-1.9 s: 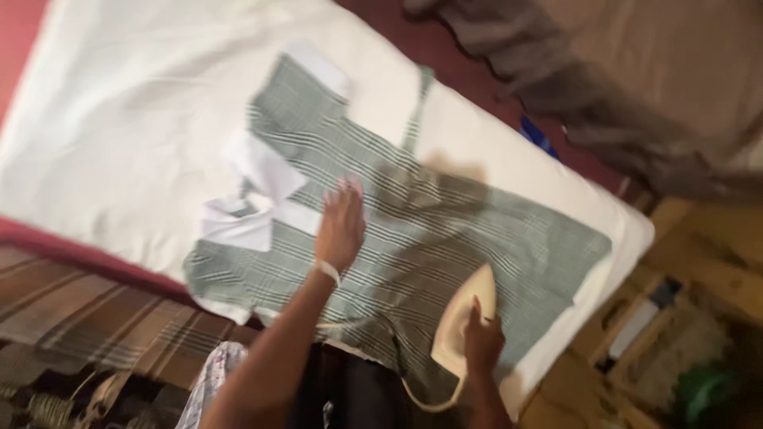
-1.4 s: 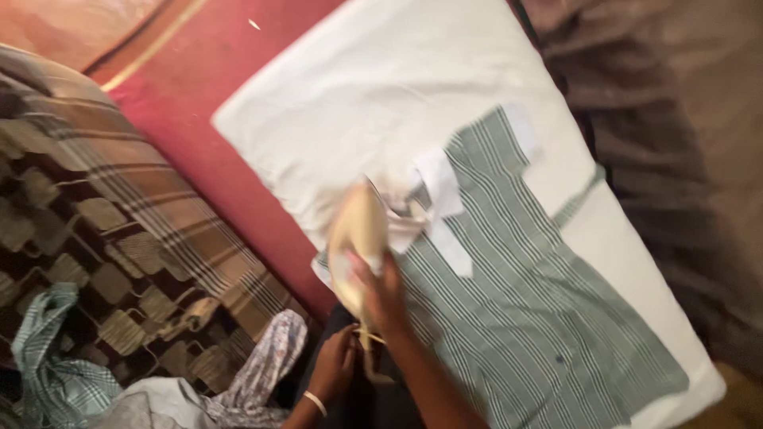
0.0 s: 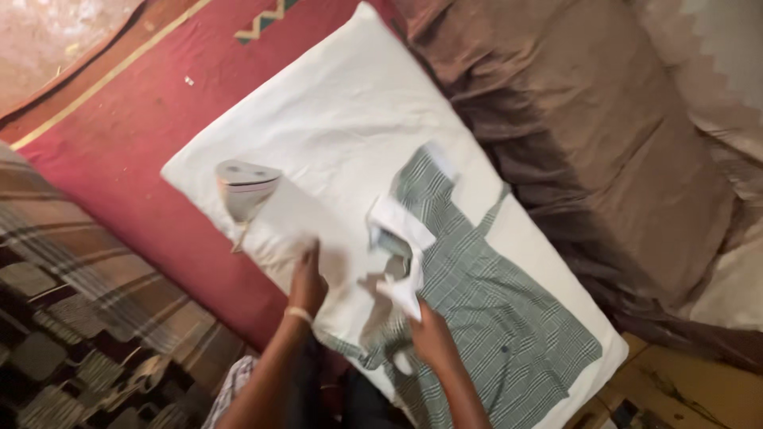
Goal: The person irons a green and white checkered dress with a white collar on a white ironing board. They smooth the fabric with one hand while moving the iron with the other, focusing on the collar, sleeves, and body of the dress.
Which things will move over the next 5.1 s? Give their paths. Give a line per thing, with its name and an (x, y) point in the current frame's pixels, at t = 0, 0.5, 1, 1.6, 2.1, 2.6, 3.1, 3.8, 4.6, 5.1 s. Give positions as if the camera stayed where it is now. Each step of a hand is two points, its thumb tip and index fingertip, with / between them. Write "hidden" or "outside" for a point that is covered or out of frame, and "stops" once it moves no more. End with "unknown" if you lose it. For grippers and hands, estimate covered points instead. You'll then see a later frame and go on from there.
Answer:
green checkered dress with white collar: (477, 304) (514, 352) (632, 376) outside (528, 377) (484, 295) (404, 261) (398, 261) (426, 268) (422, 269)
left hand: (317, 275)/(317, 244) (437, 311)/(427, 268) outside outside (419, 366)/(412, 361) (423, 320)/(392, 306) (400, 379)/(398, 370) (374, 423)/(371, 416) outside (547, 298)/(564, 274)
right hand: (411, 316)/(412, 303) (529, 397)/(510, 381) outside outside (656, 138)/(638, 129) (550, 252)/(564, 234) (527, 358)/(553, 328) (564, 346)/(573, 339) (518, 403)/(517, 414) outside

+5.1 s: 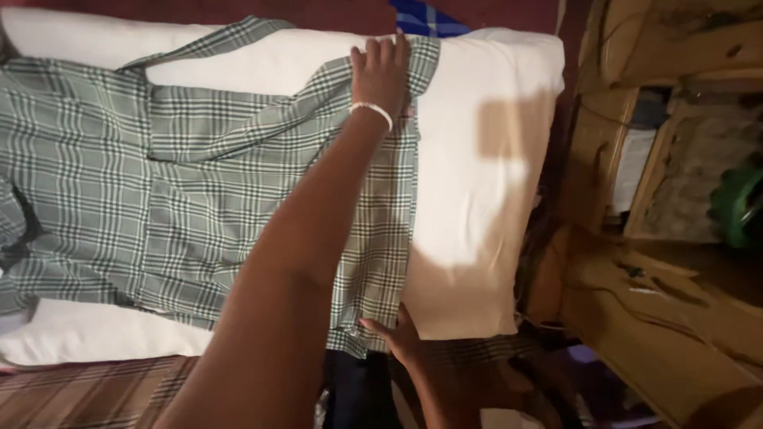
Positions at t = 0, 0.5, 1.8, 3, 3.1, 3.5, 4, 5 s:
green checkered dress with white collar: (185, 191) (185, 183) (211, 189) (175, 196) (174, 196) (137, 223) (12, 321) (76, 289)
left hand: (405, 80)/(399, 27) (427, 59)/(416, 40) (204, 262)/(213, 232) outside outside outside outside/(15, 346) outside
right hand: (368, 320)/(375, 302) (427, 323)/(429, 315) (453, 278)/(459, 285) (415, 287)/(427, 288) (374, 262)/(383, 256) outside outside outside

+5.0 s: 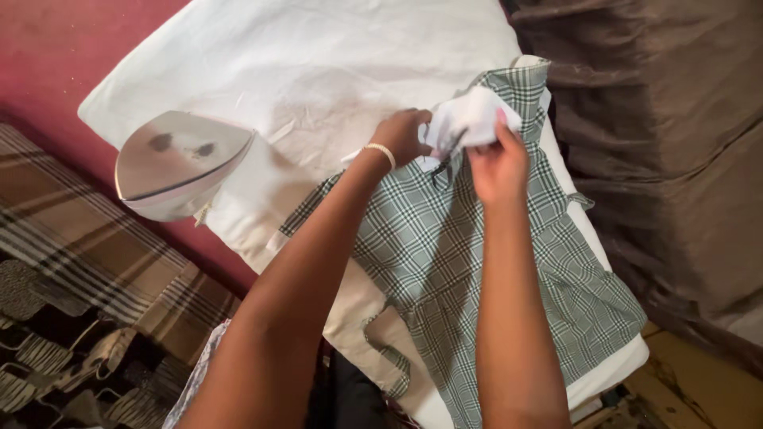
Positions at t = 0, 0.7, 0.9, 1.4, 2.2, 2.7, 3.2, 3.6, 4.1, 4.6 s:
green checkered dress with white collar: (471, 262) (472, 263) (476, 250) (485, 267) (484, 278) (493, 276) (476, 260) (480, 252) (486, 252) (488, 257)
left hand: (428, 146)/(425, 121) (442, 157)/(440, 125) (446, 145)/(446, 120) (467, 180)/(472, 165) (473, 226)/(471, 218) (383, 208)/(358, 195) (411, 173)/(397, 164) (412, 186)/(400, 161) (388, 200)/(395, 183) (371, 198)/(342, 187)
right hand: (501, 123)/(495, 108) (448, 157)/(496, 117) (461, 129)/(470, 97) (515, 184)/(510, 161) (522, 190)/(513, 192) (461, 142)/(471, 132) (468, 149)/(470, 136) (444, 177)/(445, 165) (474, 165)/(478, 156) (390, 165)/(399, 132)

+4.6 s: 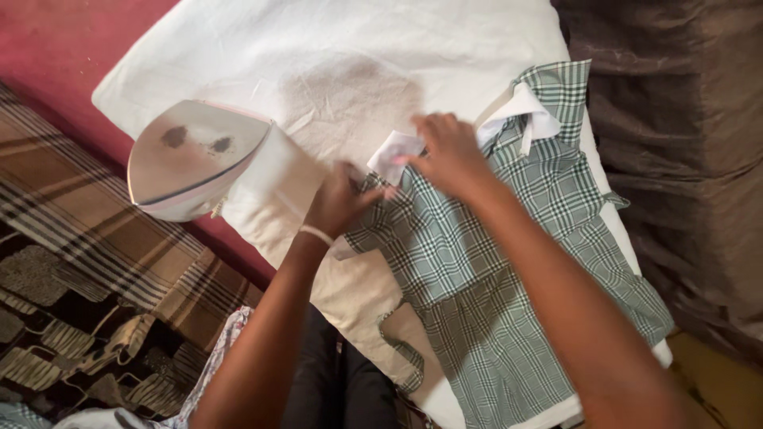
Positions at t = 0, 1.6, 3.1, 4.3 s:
green checkered dress with white collar: (507, 256) (511, 237) (490, 230) (509, 221)
left hand: (385, 191)/(355, 178) (464, 82)/(455, 74) (435, 119)/(430, 109) (350, 201)/(305, 183)
right hand: (406, 157)/(416, 121) (585, 32)/(604, 6) (452, 138)/(473, 124) (418, 192)/(448, 166)

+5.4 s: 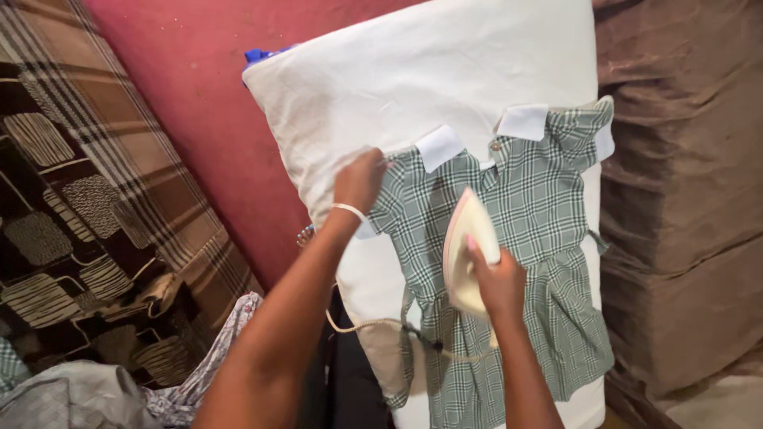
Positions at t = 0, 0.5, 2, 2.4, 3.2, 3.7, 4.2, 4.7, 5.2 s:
cream electric iron: (470, 253) (435, 226) (417, 229) (412, 248) (374, 221) (398, 265) (399, 258) (391, 228) (378, 207)
left hand: (389, 164)/(378, 165) (404, 158)/(396, 156) (359, 201)/(334, 213) (370, 230)/(351, 238) (342, 212)/(334, 230) (331, 195)/(317, 201) (374, 165)/(373, 169) (343, 197)/(338, 202) (339, 192)/(331, 196)
right hand: (468, 243)/(477, 262) (427, 210)/(446, 231) (406, 207)/(430, 223) (414, 240)/(428, 253) (376, 216)/(402, 225) (399, 263)/(420, 271) (399, 249)/(415, 265) (387, 222)/(410, 239) (374, 203)/(399, 216)

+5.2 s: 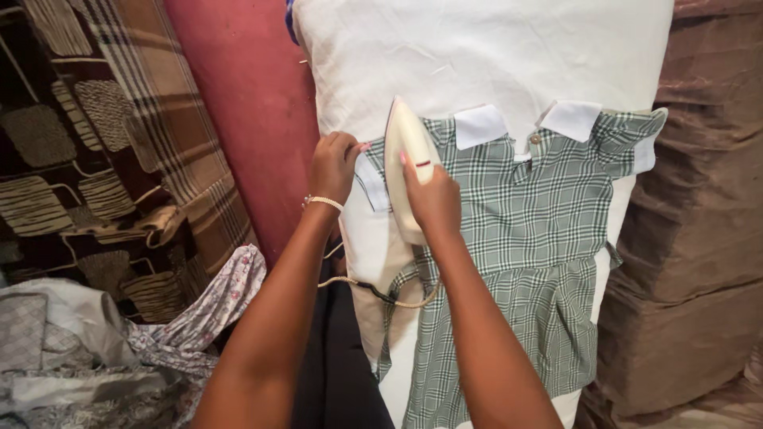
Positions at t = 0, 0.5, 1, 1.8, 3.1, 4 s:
cream electric iron: (410, 167) (362, 155) (387, 174) (416, 156) (474, 194) (473, 197)
left hand: (364, 146)/(354, 149) (284, 154)/(289, 153) (347, 166)/(344, 142) (358, 179)/(353, 151) (423, 157)/(423, 122) (448, 112)/(447, 109)
right hand: (401, 164)/(422, 185) (346, 163)/(373, 173) (379, 166)/(403, 186) (411, 149)/(431, 174) (471, 187)/(484, 207) (467, 202)/(479, 212)

